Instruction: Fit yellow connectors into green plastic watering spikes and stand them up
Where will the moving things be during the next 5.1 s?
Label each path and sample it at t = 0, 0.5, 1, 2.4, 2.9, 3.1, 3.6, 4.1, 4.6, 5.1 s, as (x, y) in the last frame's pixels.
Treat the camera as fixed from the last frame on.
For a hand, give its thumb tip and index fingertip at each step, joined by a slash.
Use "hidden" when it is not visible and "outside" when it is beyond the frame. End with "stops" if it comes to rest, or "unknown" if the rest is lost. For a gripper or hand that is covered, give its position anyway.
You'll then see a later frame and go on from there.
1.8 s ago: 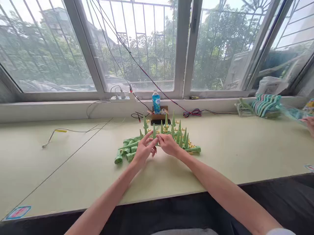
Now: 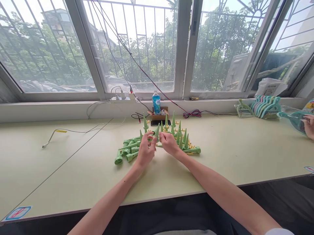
green plastic watering spike with yellow connector: (157, 134) (155, 139) (156, 141) (157, 141) (156, 141) (156, 141) (155, 137) (156, 136) (151, 139) (153, 140)
left hand: (157, 137)/(155, 134) (155, 135)/(155, 151) (156, 136)/(159, 150) (162, 140)/(158, 143) (159, 137)/(155, 138) (158, 138)/(155, 138) (158, 140)/(156, 136) (154, 135)/(153, 140) (150, 133)/(154, 149) (153, 135)/(156, 146)

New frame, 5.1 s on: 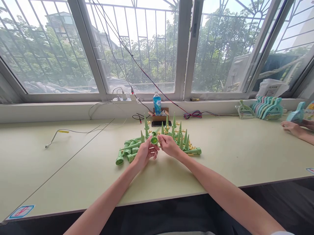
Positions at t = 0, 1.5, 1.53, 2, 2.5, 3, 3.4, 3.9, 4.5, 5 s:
left hand: (154, 136)/(157, 147) (158, 138)/(158, 144) (159, 138)/(158, 144) (159, 138)/(158, 144) (159, 139)/(156, 146) (160, 140)/(157, 144) (160, 142)/(157, 145) (161, 143)/(160, 141) (160, 143)/(158, 142) (153, 136)/(155, 147)

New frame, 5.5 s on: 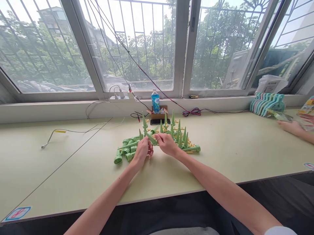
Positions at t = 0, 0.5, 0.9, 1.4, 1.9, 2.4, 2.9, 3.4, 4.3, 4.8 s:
green plastic watering spike with yellow connector: (153, 140) (153, 140) (153, 141) (154, 141) (154, 141) (154, 141) (155, 141) (156, 141) stops
left hand: (151, 135)/(151, 144) (152, 135)/(154, 144) (154, 135)/(154, 143) (155, 137)/(156, 140) (156, 137)/(156, 140) (156, 137)/(156, 140) (156, 137)/(156, 139) (157, 137)/(156, 138) (158, 140)/(155, 137) (159, 142)/(155, 137)

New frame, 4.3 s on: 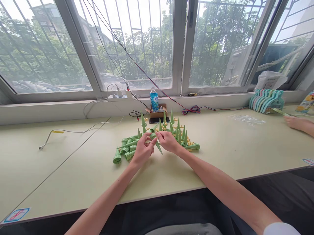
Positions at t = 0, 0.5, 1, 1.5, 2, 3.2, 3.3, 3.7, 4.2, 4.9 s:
left hand: (157, 138)/(154, 136) (158, 140)/(154, 135) (156, 137)/(153, 134) (152, 133)/(152, 139) (155, 134)/(155, 140) (157, 135)/(155, 141) (157, 136)/(155, 141) stops

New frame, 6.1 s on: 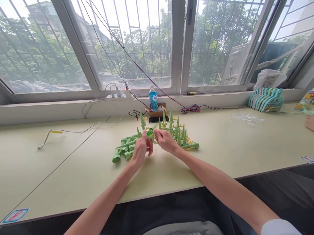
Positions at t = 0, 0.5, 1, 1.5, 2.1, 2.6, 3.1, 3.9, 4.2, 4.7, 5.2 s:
left hand: (147, 131)/(151, 146) (149, 132)/(153, 143) (150, 134)/(154, 142) (151, 133)/(155, 142) (152, 134)/(153, 141) (155, 136)/(155, 140) (156, 137)/(157, 137) (157, 139)/(157, 135) (155, 135)/(155, 138) (148, 133)/(151, 149) (151, 135)/(154, 148)

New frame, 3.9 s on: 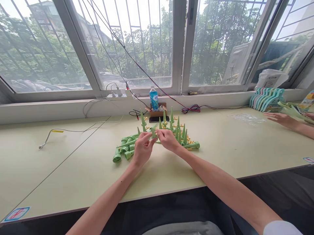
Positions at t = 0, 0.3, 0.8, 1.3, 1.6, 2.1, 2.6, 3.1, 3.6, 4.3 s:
green plastic watering spike with yellow connector: (154, 133) (151, 132) (151, 135) (152, 137) (153, 138) (156, 141) (154, 138) (153, 136) stops
left hand: (157, 138)/(158, 135) (155, 135)/(155, 137) (148, 132)/(151, 149) (151, 134)/(155, 147) (152, 135)/(155, 146) (156, 137)/(156, 144) (157, 138)/(154, 140) (157, 137)/(155, 138) (156, 137)/(153, 139) (156, 136)/(154, 140)

